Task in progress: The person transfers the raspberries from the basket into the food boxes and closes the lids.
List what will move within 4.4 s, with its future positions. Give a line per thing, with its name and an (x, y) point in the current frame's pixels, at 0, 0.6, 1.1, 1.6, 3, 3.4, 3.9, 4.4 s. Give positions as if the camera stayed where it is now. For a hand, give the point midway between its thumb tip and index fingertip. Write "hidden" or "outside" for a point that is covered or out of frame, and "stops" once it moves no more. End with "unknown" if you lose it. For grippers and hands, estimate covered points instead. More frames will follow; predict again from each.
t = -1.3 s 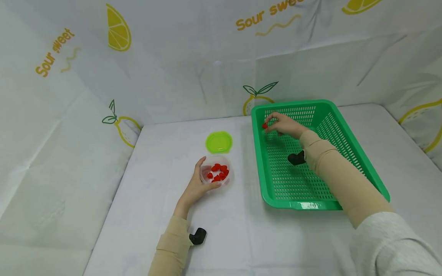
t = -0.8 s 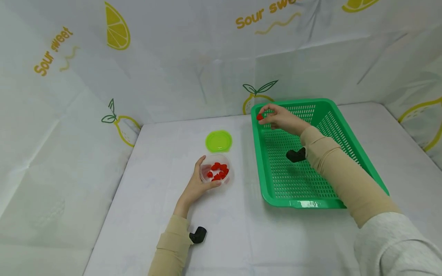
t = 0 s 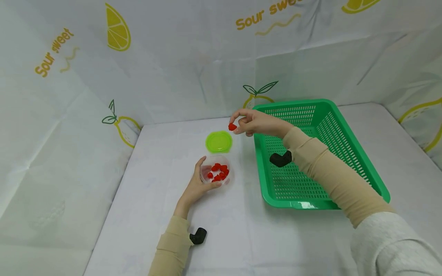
red raspberry: (232, 126) (213, 144) (210, 156) (211, 169) hidden hidden hidden hidden
left hand: (218, 170) (218, 170) (218, 169) (218, 169) (208, 141) (207, 135) (205, 137) (208, 141)
right hand: (237, 128) (218, 145) (216, 156) (218, 157) (223, 121) (230, 123) (233, 131) (233, 136)

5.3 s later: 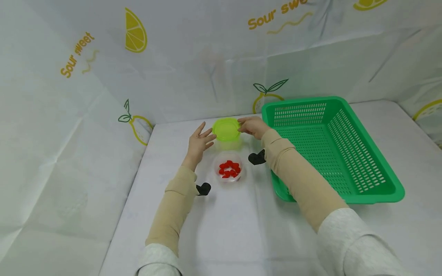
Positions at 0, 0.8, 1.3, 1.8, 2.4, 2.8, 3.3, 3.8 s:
lime green plastic lid: (227, 129) (219, 130) (223, 144) (227, 160) (227, 164) stops
left hand: (214, 128) (210, 133) (213, 148) (218, 163) (219, 167) stops
right hand: (243, 124) (237, 124) (240, 139) (244, 156) (244, 161) stops

